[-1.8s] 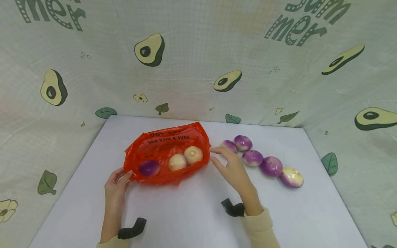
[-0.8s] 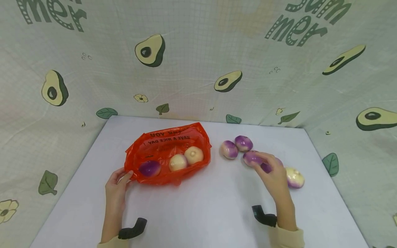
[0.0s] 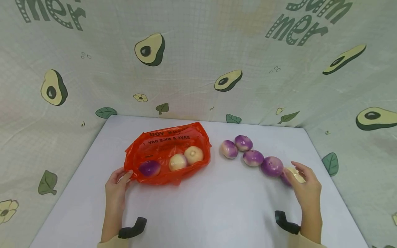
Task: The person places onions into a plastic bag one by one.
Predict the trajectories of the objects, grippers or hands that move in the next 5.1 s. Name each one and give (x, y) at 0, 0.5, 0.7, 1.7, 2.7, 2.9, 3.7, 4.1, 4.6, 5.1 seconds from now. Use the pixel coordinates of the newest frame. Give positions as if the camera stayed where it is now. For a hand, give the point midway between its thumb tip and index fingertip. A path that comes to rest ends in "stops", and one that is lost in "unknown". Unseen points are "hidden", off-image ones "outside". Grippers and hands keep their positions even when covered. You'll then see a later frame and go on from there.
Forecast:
cream and purple onion: (293, 177) (293, 177) (293, 177) (291, 176) (288, 178) (284, 179) (264, 180) (253, 180) (239, 173) (218, 163)
right hand: (294, 167) (304, 174) (304, 175) (297, 176) (294, 178) (290, 179) (268, 181) (256, 182) (242, 175) (220, 165)

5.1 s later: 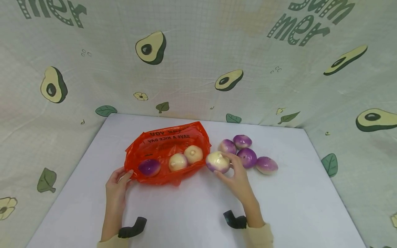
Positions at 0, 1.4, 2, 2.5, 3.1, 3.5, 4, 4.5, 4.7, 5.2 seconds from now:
cream and purple onion: (218, 163) (187, 155) (182, 159) (178, 164) stops
right hand: (220, 164) (184, 157) (178, 162) (176, 164) (182, 159) (193, 155) (212, 155) (234, 158) (245, 160) (268, 162)

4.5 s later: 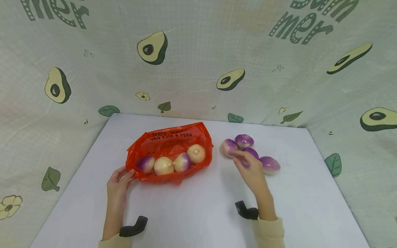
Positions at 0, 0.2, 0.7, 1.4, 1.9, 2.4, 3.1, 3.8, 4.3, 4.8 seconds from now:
purple onion: (269, 165) (269, 165) (269, 165) (269, 165) (269, 164) (270, 165) (270, 167) (268, 173) (263, 175) (258, 170)
right hand: (236, 158) (247, 160) (270, 162) (277, 163) (274, 163) (274, 163) (275, 166) (273, 173) (268, 175) (263, 171)

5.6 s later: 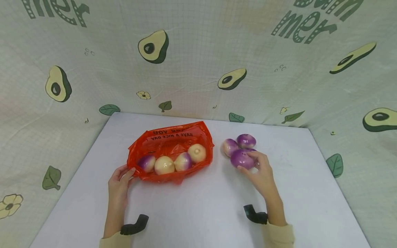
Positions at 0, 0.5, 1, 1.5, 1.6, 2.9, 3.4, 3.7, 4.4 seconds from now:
purple onion: (243, 159) (226, 151) (210, 149) (198, 148) (197, 147) (191, 139) (188, 147) stops
right hand: (246, 162) (228, 155) (210, 152) (198, 150) (197, 150) (189, 141) (186, 146) (186, 147) (193, 144)

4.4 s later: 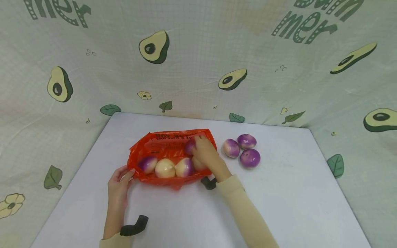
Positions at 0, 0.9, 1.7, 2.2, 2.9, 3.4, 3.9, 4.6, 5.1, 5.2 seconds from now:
right hand: (193, 144) (222, 141) (249, 149) (257, 154) (259, 158) stops

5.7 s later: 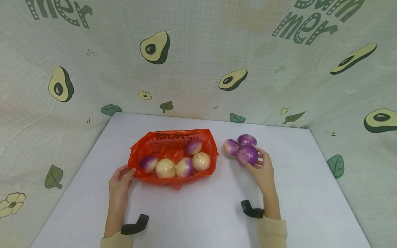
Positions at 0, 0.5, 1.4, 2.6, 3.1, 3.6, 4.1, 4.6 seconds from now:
purple onion: (247, 156) (237, 154) (206, 154) (182, 154) (177, 155) stops
right hand: (253, 156) (242, 155) (209, 155) (180, 158) (179, 163) (180, 163) (188, 161) (207, 154)

